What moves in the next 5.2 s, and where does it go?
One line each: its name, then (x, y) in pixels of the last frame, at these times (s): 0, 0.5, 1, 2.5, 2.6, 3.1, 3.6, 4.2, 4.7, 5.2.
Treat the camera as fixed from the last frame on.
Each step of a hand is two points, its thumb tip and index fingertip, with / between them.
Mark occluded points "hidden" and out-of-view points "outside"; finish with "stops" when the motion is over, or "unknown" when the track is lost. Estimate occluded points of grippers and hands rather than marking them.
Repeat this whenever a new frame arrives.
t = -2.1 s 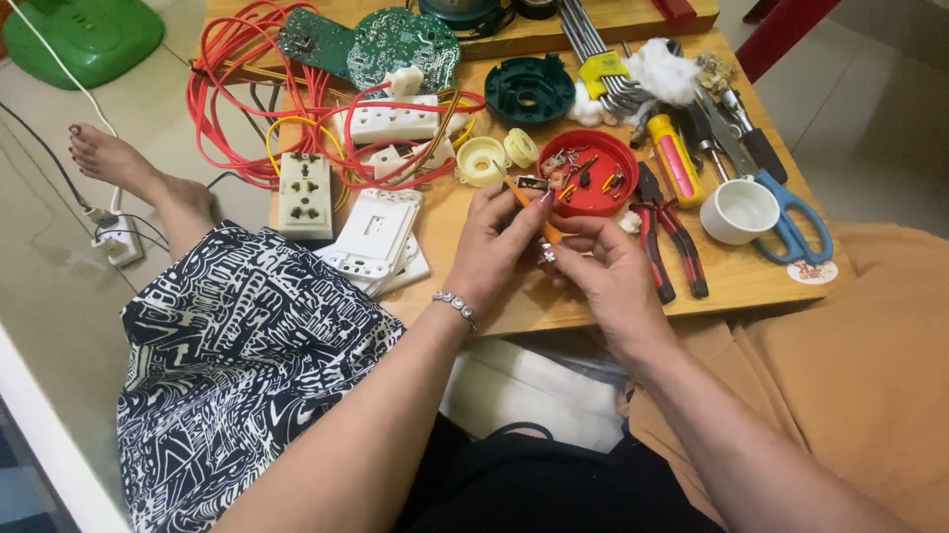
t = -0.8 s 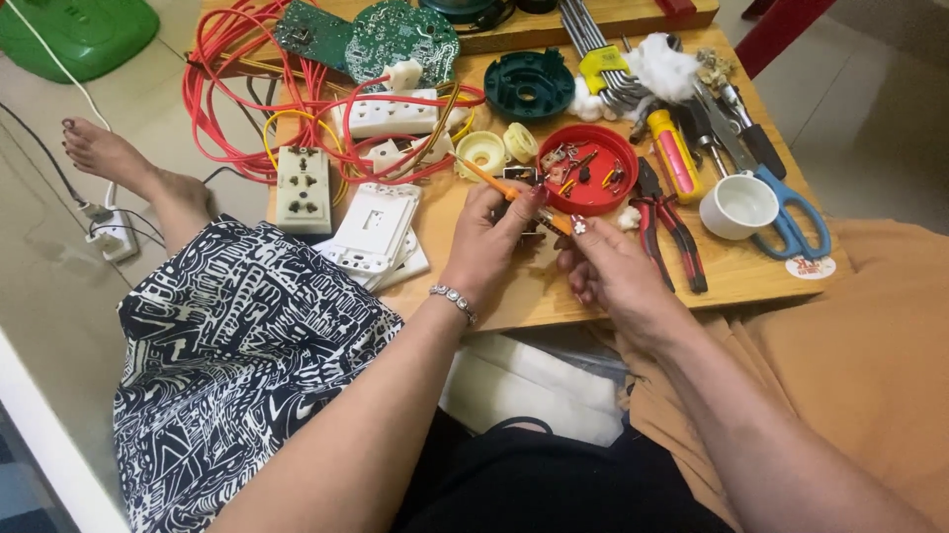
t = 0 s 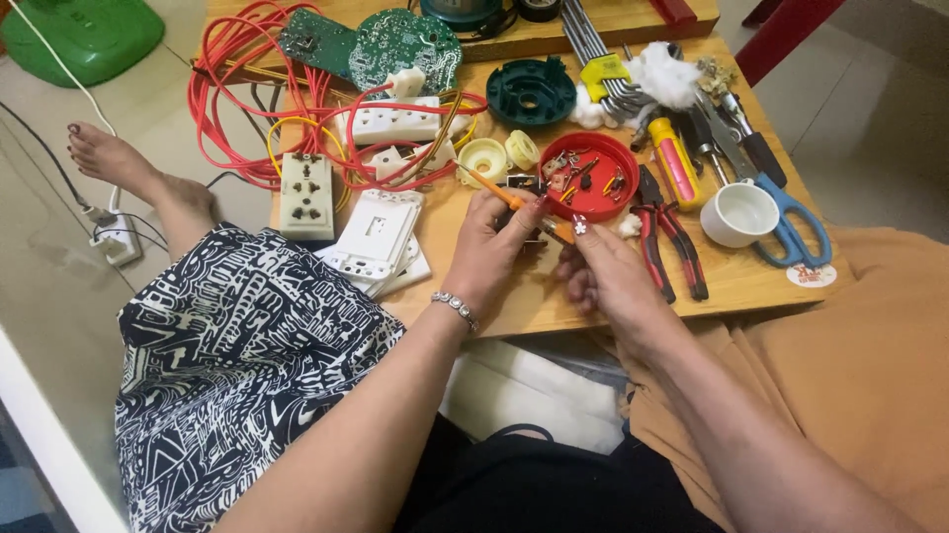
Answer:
orange screwdriver: (525, 209) (556, 194) (564, 190) (543, 246) (544, 246) (550, 243) (549, 246) (555, 248) (559, 250) (561, 257)
small metal electric motor: (526, 210) (512, 203) (488, 199) (482, 205) (483, 205) (484, 204) (489, 202) stops
left hand: (550, 208)/(543, 207) (500, 187)/(501, 158) (457, 176)/(453, 165) (466, 182)/(452, 171) (467, 182)/(453, 170) (471, 181)/(455, 170) (486, 184)/(463, 167) (496, 185)/(474, 166) stops
right hand: (582, 217)/(563, 251) (586, 228)/(587, 229) (589, 237)/(581, 231) (564, 265)/(545, 262) (569, 264)/(545, 262) (573, 258)/(549, 269) (546, 272)/(554, 260) (557, 270)/(552, 260) (559, 272)/(569, 253) (570, 249)/(543, 261)

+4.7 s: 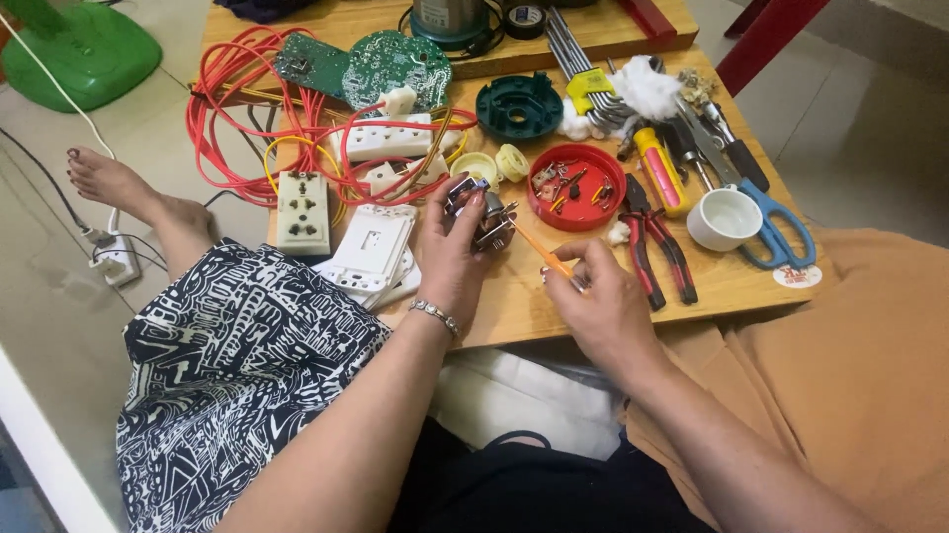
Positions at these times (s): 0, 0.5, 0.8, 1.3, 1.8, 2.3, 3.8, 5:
left hand: (480, 195)/(460, 176) (482, 194)/(464, 175) (481, 195)/(463, 175) (479, 196)/(462, 176) (491, 201)/(473, 175) (498, 204)/(478, 176) (493, 200)/(474, 174) (485, 196)/(472, 179)
right hand: (549, 279)/(559, 260) (560, 256)/(534, 269) (548, 278)/(554, 259) (555, 258)/(534, 275) (553, 272)/(523, 277) (555, 269)/(541, 276) (555, 260)/(541, 250) (554, 248)/(536, 253)

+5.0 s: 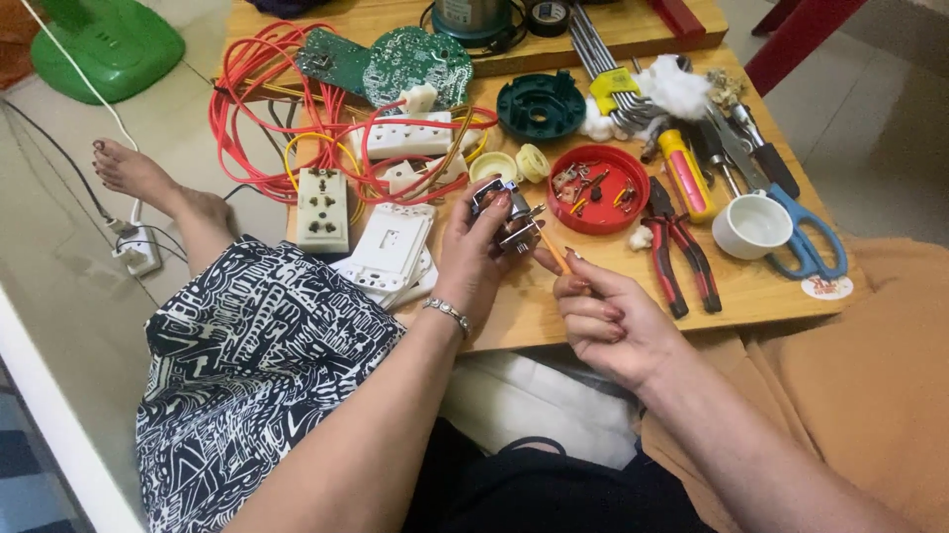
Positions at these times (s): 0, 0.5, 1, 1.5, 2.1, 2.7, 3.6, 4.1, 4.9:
orange screwdriver: (562, 262) (554, 265) (550, 264) (554, 268) (555, 270) (548, 268) (564, 259) (611, 249) (601, 246)
left hand: (506, 197)/(492, 179) (500, 203)/(476, 188) (502, 204)/(479, 190) (508, 204)/(480, 191) (518, 203)/(491, 190) (510, 205)/(486, 194) (461, 198)/(466, 181) (457, 196)/(469, 184) (471, 199)/(473, 181)
right hand: (575, 251)/(557, 257) (550, 280)/(548, 249) (555, 267)/(547, 258) (560, 269)/(537, 271) (565, 263)/(550, 271) (553, 260)/(553, 285) (565, 265)/(557, 268) (609, 268)/(600, 233) (600, 252)/(593, 233)

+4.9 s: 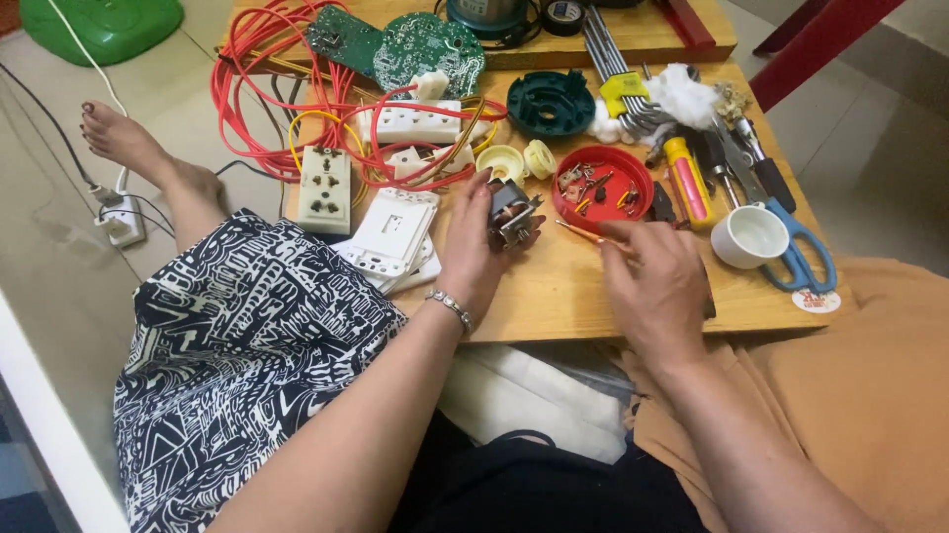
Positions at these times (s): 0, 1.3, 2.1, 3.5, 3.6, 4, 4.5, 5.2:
orange screwdriver: (608, 243) (650, 263) (653, 265) stops
small metal electric motor: (512, 213) (550, 234) (544, 226) (553, 229) (556, 234) (562, 239) stops
cream plastic cup-shaped ring: (500, 164) (500, 164) (500, 164) (500, 164) (500, 164) (500, 164) (497, 165) (485, 182)
left hand: (479, 189)/(480, 172) (583, 258)/(528, 170) (576, 251)/(539, 184) (571, 240)/(549, 191) (574, 235)/(552, 202) (575, 211)/(550, 225) (509, 215)/(492, 169) (496, 210)/(486, 205)
right hand: (606, 249)/(601, 230) (572, 268)/(570, 245) (581, 271)/(574, 250) (579, 282)/(592, 208) (558, 276)/(582, 212) (555, 280)/(578, 221) (553, 264)/(580, 221) (553, 266)/(582, 224)

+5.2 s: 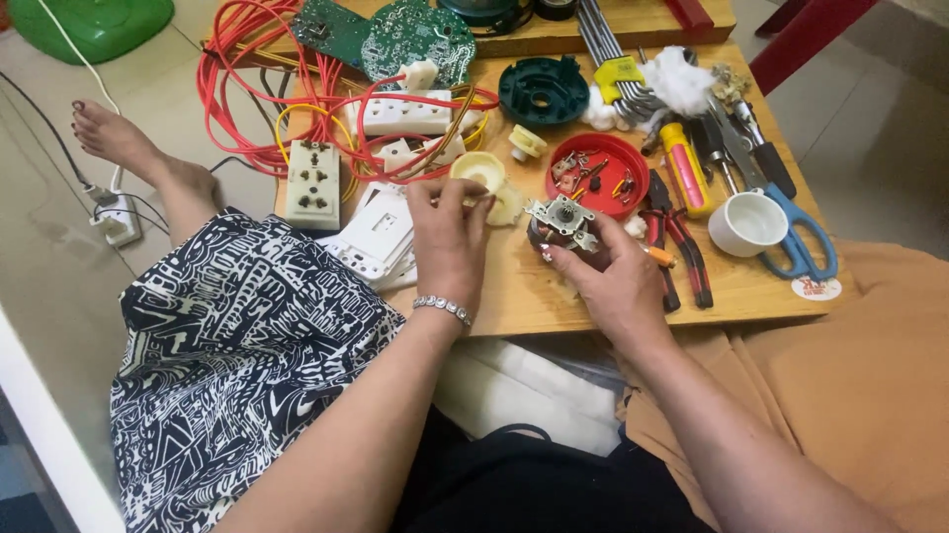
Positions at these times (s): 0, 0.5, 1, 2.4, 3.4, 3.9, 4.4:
cream plastic cup-shaped ring: (477, 175) (466, 181) (485, 179) (562, 185) (569, 212) stops
left hand: (490, 203)/(479, 198) (484, 207)/(472, 201) (497, 203)/(482, 201) (560, 222)/(552, 206) (589, 241)/(552, 172) (581, 237)/(549, 164) (597, 243)/(547, 148)

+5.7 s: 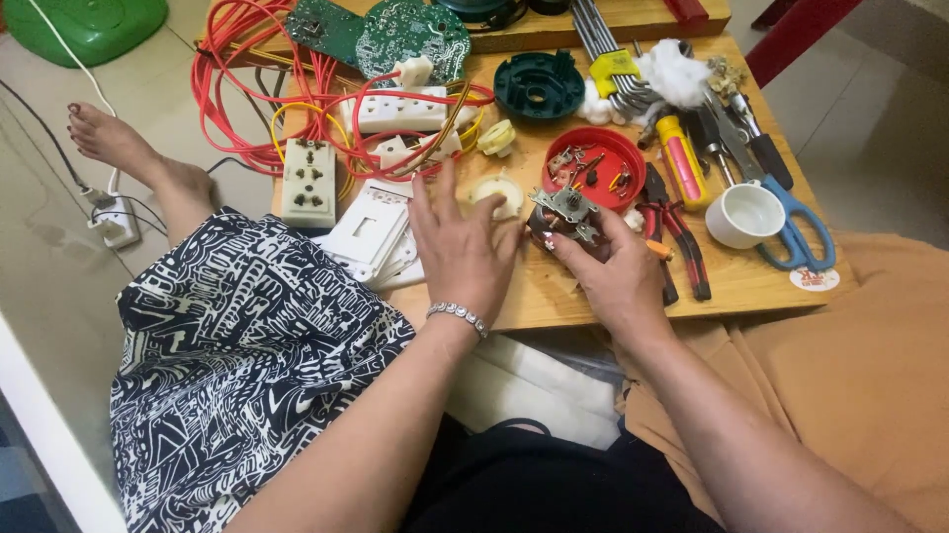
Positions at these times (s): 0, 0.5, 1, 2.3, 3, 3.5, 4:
cream plastic disc cover: (497, 197) (513, 202) (511, 209) (499, 173) (569, 194) (566, 203) (564, 214)
left hand: (510, 230)/(503, 209) (512, 206)/(499, 207) (521, 231)/(517, 223) (509, 204)/(507, 200) (572, 234)/(568, 211) (547, 216)/(520, 166) (578, 259)/(539, 182)

